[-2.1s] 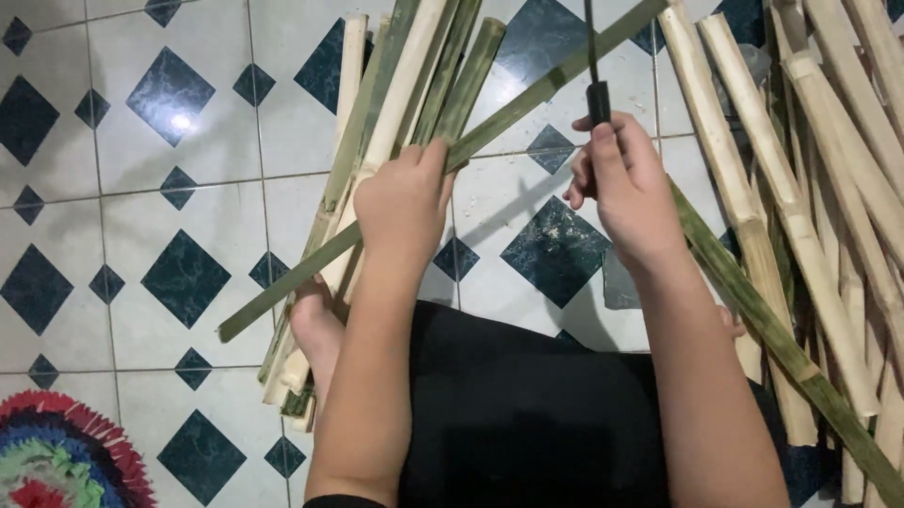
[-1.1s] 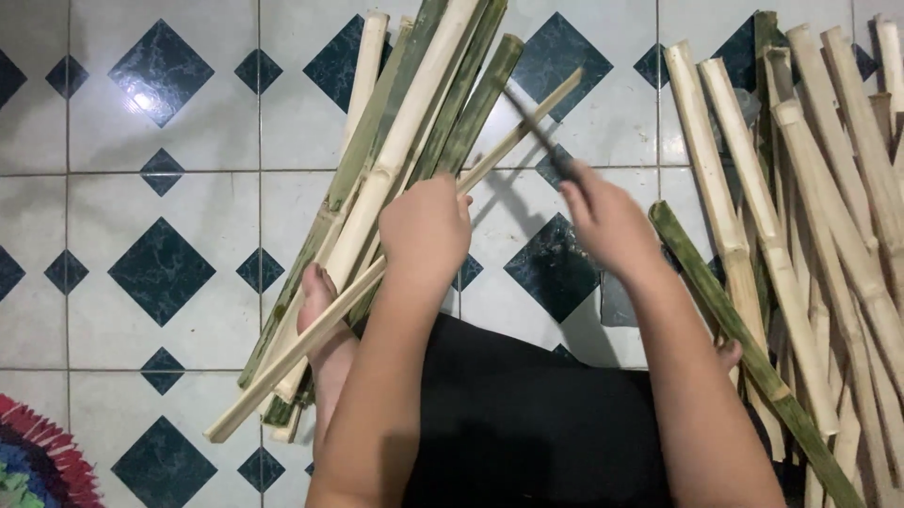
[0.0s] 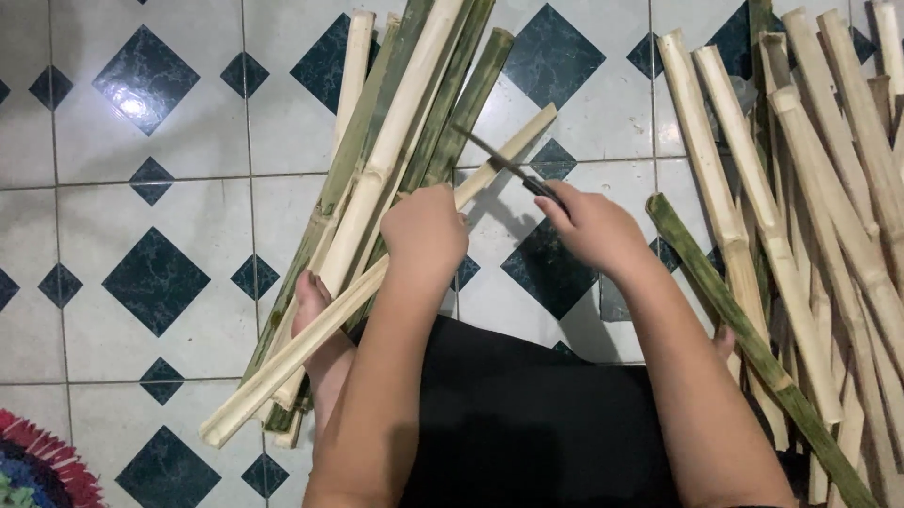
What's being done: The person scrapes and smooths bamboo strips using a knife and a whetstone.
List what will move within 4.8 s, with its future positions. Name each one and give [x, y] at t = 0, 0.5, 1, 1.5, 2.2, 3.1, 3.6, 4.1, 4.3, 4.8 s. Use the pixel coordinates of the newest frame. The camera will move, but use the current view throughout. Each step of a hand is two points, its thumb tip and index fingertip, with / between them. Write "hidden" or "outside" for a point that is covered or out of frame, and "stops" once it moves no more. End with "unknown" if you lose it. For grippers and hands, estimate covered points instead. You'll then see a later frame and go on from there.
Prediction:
split bamboo strip, green outside and pale inside: [381, 271] [386, 272] [391, 273] [399, 268] [399, 279] [406, 267] [407, 271] [409, 278] stops
black-handled knife: [517, 171] [525, 176] [512, 186] [525, 170] [526, 171] [526, 173] [522, 179] [550, 158] [526, 180] [541, 163]
left hand: [454, 208]/[442, 216] [455, 217]/[448, 214] [455, 220]/[448, 216] [460, 214]/[454, 217] [473, 222]/[455, 227] [467, 218]/[450, 230] [470, 221]/[448, 240] [471, 227]/[449, 239] stops
right hand: [544, 201]/[550, 189] [553, 207]/[559, 194] [542, 217]/[549, 203] [547, 201]/[555, 189] [553, 199]/[558, 190] [548, 203]/[555, 192] [552, 202]/[555, 196] [572, 187]/[577, 182] [557, 199]/[557, 197] [567, 187]/[573, 186]

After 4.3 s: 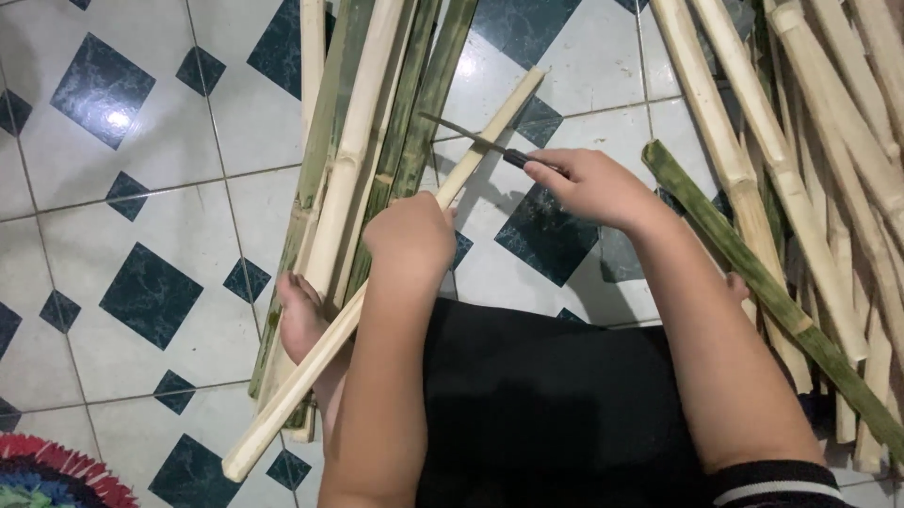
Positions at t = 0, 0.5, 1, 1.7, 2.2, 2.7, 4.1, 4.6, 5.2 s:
black-handled knife: [496, 148] [511, 128] [519, 128] [520, 135] [500, 131] [494, 156] [516, 128] [512, 147] [522, 121]
left hand: [445, 207]/[424, 221] [447, 208]/[425, 219] [440, 211]/[420, 221] [433, 215]/[417, 217] [440, 199]/[426, 212] [437, 199]/[426, 211] [428, 210]/[424, 228] [419, 218]/[425, 234] [423, 218]/[426, 234]
right hand: [531, 167]/[533, 163] [541, 153]/[549, 148] [546, 148]/[552, 149] [546, 155]/[554, 150] [536, 161]/[545, 152] [521, 178]/[526, 172] [541, 145]/[551, 155] [542, 161]/[541, 169] [544, 146]/[556, 146]

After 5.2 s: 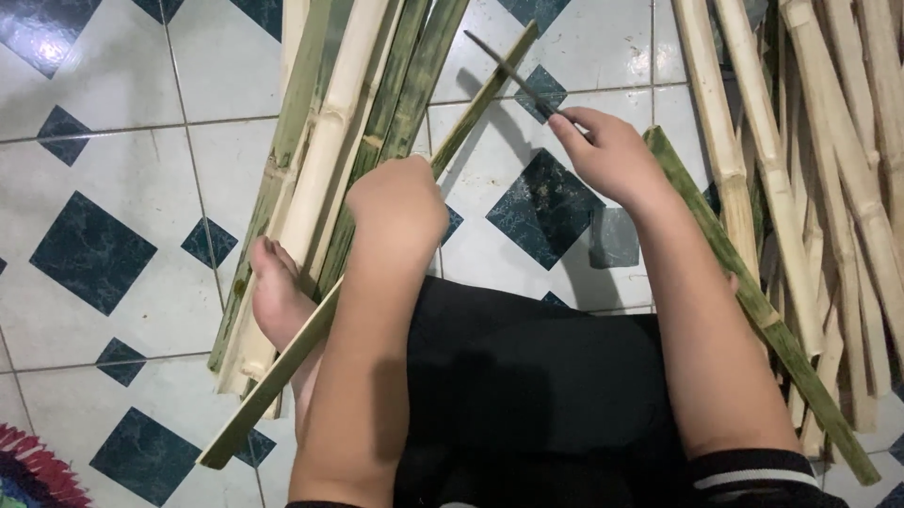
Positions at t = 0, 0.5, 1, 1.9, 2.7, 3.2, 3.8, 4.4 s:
black-handled knife: [528, 89] [532, 93] [513, 109] [549, 76] [535, 92] [511, 109] [512, 120] [519, 123]
left hand: [413, 190]/[417, 207] [409, 194]/[417, 201] [432, 182]/[416, 195] [424, 189]/[416, 193] [433, 188]/[416, 202] stops
right hand: [553, 120]/[560, 120] [553, 127]/[566, 117] [549, 133]/[545, 128] [577, 112]/[582, 98] [558, 135]/[566, 112] [549, 165]/[560, 144] [533, 167]/[544, 151] [559, 190]/[560, 174]

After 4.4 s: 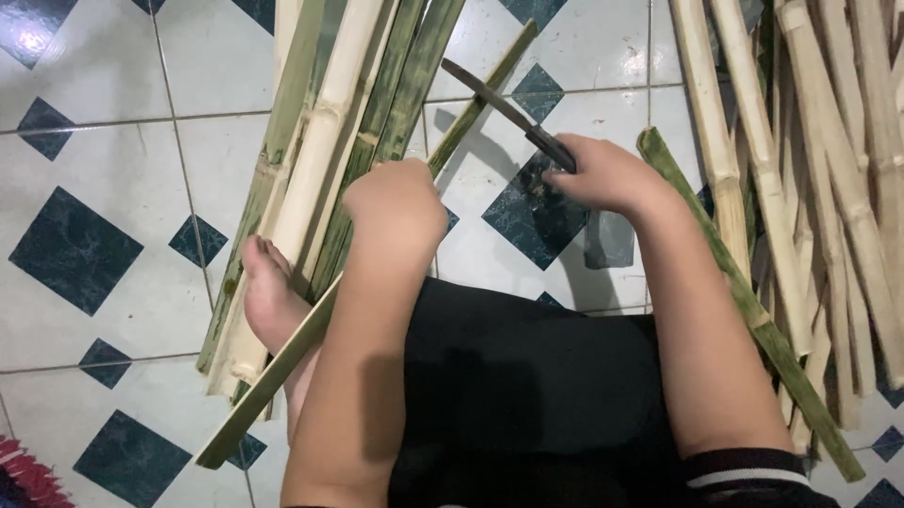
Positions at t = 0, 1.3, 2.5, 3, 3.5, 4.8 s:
black-handled knife: [514, 117] [494, 121] [510, 106] [521, 101] [487, 135] [506, 112]
right hand: [553, 186]/[555, 170] [534, 179]/[540, 181] [557, 163]/[549, 144] [553, 155]/[554, 144] [522, 180]/[525, 167] [531, 156]/[544, 169]

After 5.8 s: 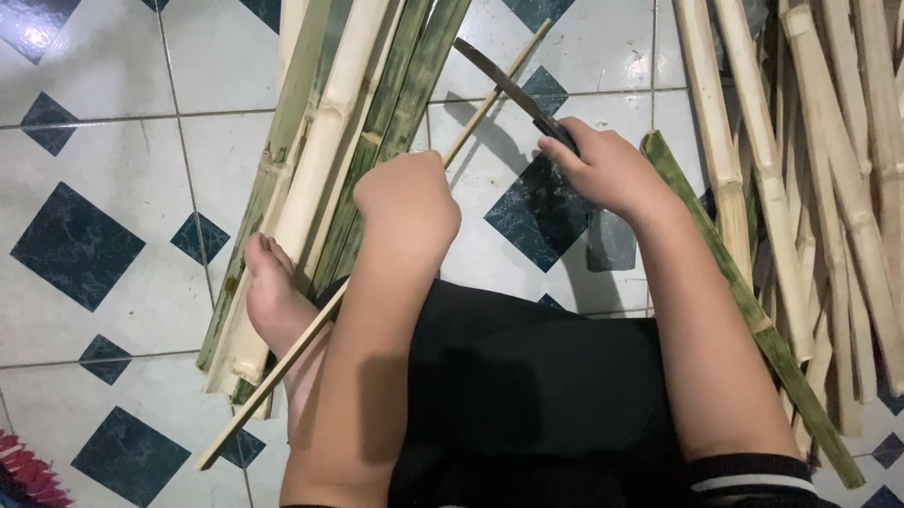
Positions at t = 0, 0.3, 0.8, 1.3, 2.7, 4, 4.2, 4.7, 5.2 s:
black-handled knife: [523, 99] [501, 117] [514, 109] [510, 113] [523, 100] [527, 95] [521, 93] [502, 124] [515, 99]
left hand: [420, 196]/[425, 199] [422, 195]/[425, 200] [422, 198]/[426, 203] [424, 193]/[424, 203] [432, 201]/[428, 211] [419, 200]/[413, 173] [421, 201]/[414, 168] [421, 202]/[412, 162] [420, 207]/[406, 157]
right hand: [548, 143]/[555, 138] [536, 153]/[539, 134] [538, 150]/[547, 131] [540, 153]/[545, 128] [548, 133]/[553, 148] [562, 125]/[562, 118] [557, 125]/[556, 120] [539, 131]/[541, 121] [542, 136]/[542, 134]

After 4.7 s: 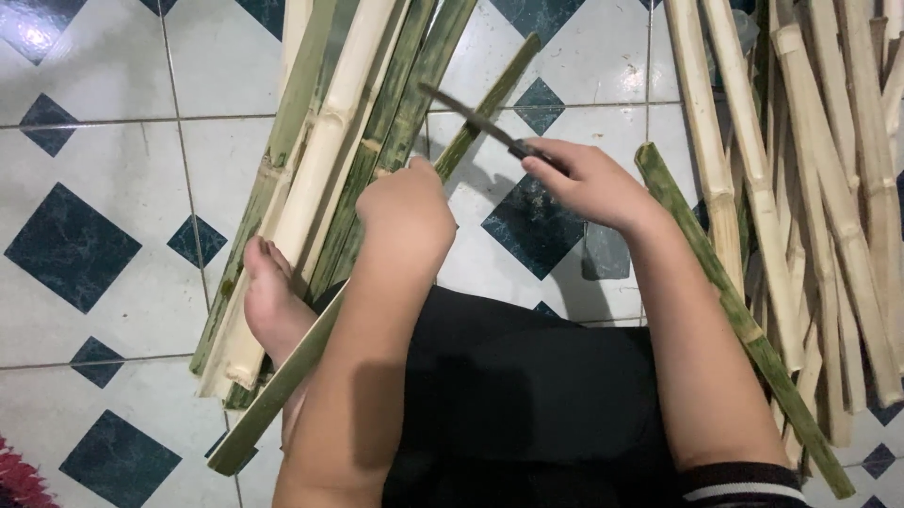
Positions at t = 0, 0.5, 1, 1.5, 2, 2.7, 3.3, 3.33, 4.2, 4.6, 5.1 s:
split bamboo strip, green outside and pale inside: [377, 253] [376, 254] [382, 251] [389, 249] [386, 254] [385, 251] [370, 237] [367, 238] [395, 219] [398, 221] [430, 188]
black-handled knife: [499, 134] [510, 111] [491, 137] [494, 129] [489, 137] [516, 123] [562, 83] [562, 90] [574, 104] stops
flat grey whetstone: [606, 251] [606, 251] [606, 251] [606, 251] [606, 251] [606, 251] [606, 251] [606, 251] [606, 251] [616, 235] [629, 155]
left hand: [418, 210]/[410, 171] [417, 215]/[404, 165] [427, 205]/[412, 183] [419, 209]/[424, 208] [419, 209]/[412, 190] [418, 218]/[410, 191] [408, 183]/[411, 185] [406, 184]/[410, 185] [442, 166]/[426, 164] [438, 169]/[428, 160] [482, 166]/[458, 166]
right hand: [535, 142]/[536, 132] [538, 146]/[537, 145] [527, 164]/[524, 163] [530, 151]/[523, 163] [520, 162]/[517, 155] [538, 139]/[537, 138] [582, 117]/[594, 116] [582, 119]/[595, 119] [612, 185]/[621, 165] [609, 255]/[621, 196] [607, 168]/[622, 162]

